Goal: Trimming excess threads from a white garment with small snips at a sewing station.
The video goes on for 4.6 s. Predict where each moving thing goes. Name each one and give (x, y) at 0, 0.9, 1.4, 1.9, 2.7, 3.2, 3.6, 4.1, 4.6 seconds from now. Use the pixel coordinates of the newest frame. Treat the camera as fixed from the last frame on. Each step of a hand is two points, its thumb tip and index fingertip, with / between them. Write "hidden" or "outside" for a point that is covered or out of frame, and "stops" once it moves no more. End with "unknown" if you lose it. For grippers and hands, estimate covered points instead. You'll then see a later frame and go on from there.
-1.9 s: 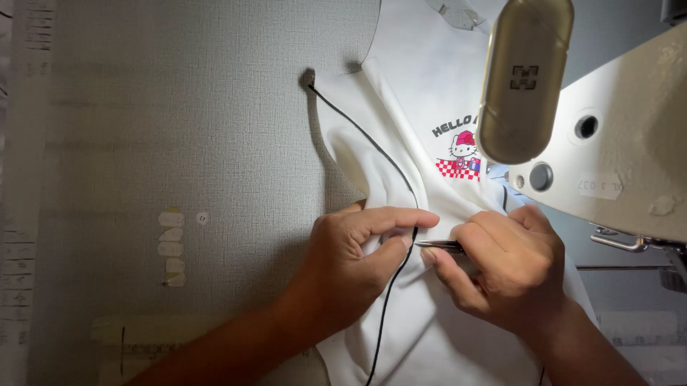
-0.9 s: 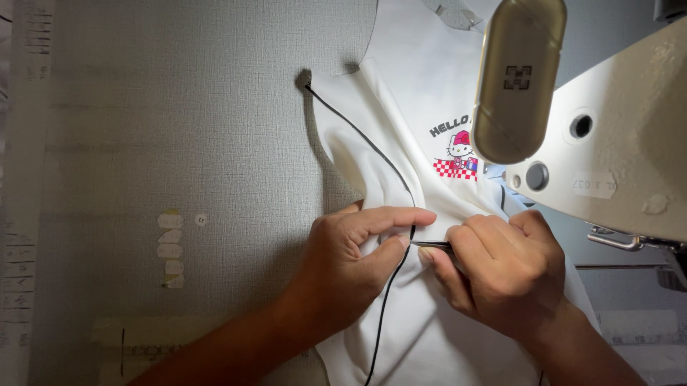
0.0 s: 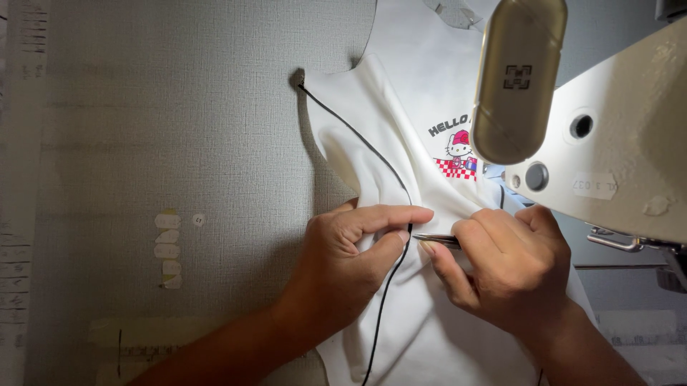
small black thread snips: (441, 239) (441, 243) (444, 243) (442, 244) (442, 243) (442, 245) (442, 244) (456, 240) (448, 247)
left hand: (398, 234)/(429, 219) (398, 238)/(433, 227) (401, 236)/(432, 223) (402, 239)/(432, 225) (402, 240)/(432, 225) (402, 239)/(433, 225) (403, 240)/(434, 226) (398, 237)/(432, 214) (401, 244)/(431, 204)
right hand: (432, 241)/(469, 254) (433, 242)/(464, 256) (431, 242)/(465, 256) (433, 243)/(469, 259) (436, 242)/(471, 256) (436, 243)/(472, 260) (435, 245)/(470, 262) (446, 238)/(468, 249) (434, 250)/(465, 254)

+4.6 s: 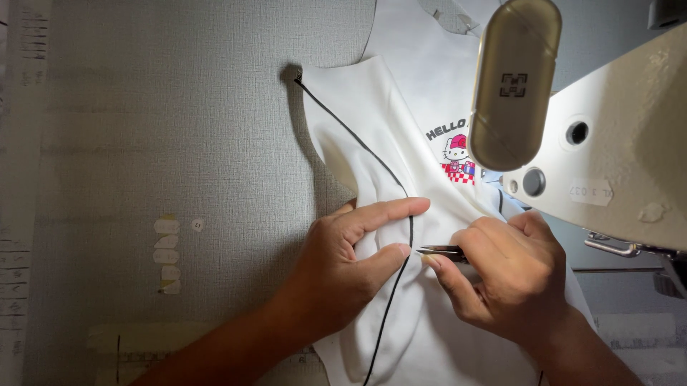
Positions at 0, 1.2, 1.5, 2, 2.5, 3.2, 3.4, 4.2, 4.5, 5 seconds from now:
small black thread snips: (445, 252) (443, 250) (440, 252) (444, 259) (447, 252) (444, 252) (443, 251) (442, 251) (440, 249) (435, 268)
right hand: (432, 255)/(463, 258) (432, 248)/(473, 267) (433, 250)/(469, 267) (437, 261)/(467, 268) (438, 254)/(470, 262) (436, 252)/(470, 264) (437, 250)/(472, 264) (439, 248)/(476, 268) (434, 249)/(472, 267) (428, 270)/(472, 284)

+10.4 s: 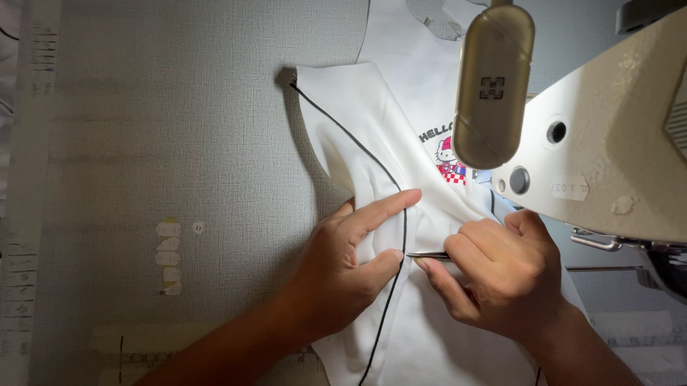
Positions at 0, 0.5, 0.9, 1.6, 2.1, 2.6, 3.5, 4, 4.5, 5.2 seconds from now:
left hand: (387, 256)/(417, 195) (387, 256)/(417, 195) (384, 259)/(423, 197) (386, 259)/(423, 198) (389, 258)/(420, 193) (387, 259)/(421, 193) (387, 259)/(423, 193) (386, 259)/(424, 195) (380, 241)/(412, 222) (381, 250)/(403, 186)

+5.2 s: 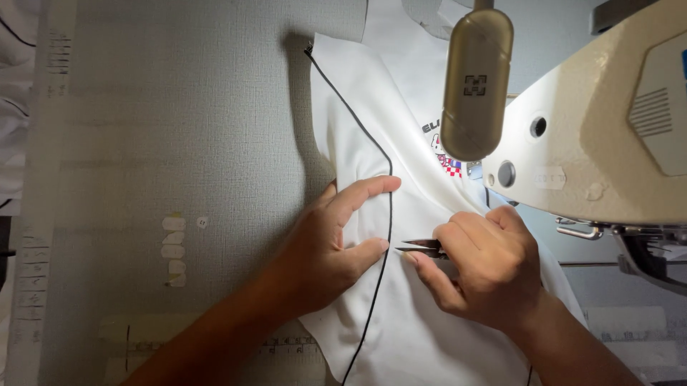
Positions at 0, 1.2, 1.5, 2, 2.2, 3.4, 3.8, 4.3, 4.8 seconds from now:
small black thread snips: (426, 248) (425, 246) (425, 248) (425, 247) (425, 247) (424, 247) (418, 266) (420, 282) (427, 251)
left hand: (374, 246)/(396, 184) (371, 246)/(400, 187) (371, 247)/(400, 187) (370, 247)/(402, 187) (370, 248)/(402, 187) (373, 249)/(407, 187) (377, 243)/(407, 186) (365, 215)/(397, 172) (374, 250)/(396, 190)
right hand: (414, 250)/(455, 259) (412, 247)/(457, 261) (413, 249)/(458, 263) (413, 248)/(458, 262) (413, 247)/(458, 263) (412, 251)/(455, 262) (409, 271)/(454, 275) (401, 297)/(405, 242) (413, 259)/(428, 238)

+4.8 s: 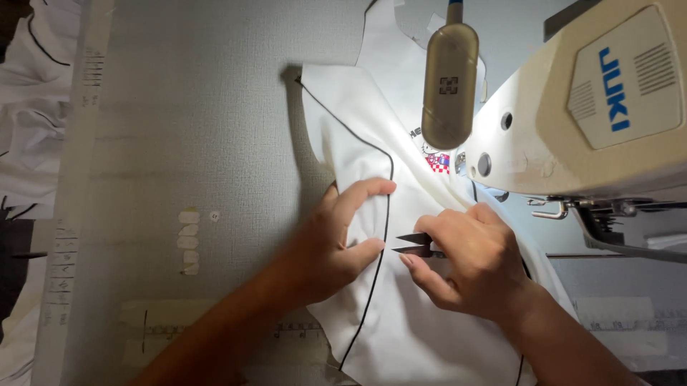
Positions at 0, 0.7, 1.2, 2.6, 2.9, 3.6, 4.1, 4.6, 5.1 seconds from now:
small black thread snips: (420, 246) (416, 246) (418, 246) (413, 245) (414, 245) (405, 254) (417, 242) stops
left hand: (372, 246)/(391, 192) (371, 240)/(391, 182) (372, 242)/(387, 177) (371, 242)/(388, 176) (370, 241)/(389, 176) (372, 242)/(389, 177) (379, 240)/(394, 183) (371, 241)/(393, 181) (377, 238)/(380, 169)
right hand: (407, 253)/(420, 234) (404, 247)/(442, 253) (405, 247)/(442, 254) (401, 248)/(436, 253) (404, 248)/(440, 256) (399, 260)/(435, 263) (413, 243)/(443, 254) stops

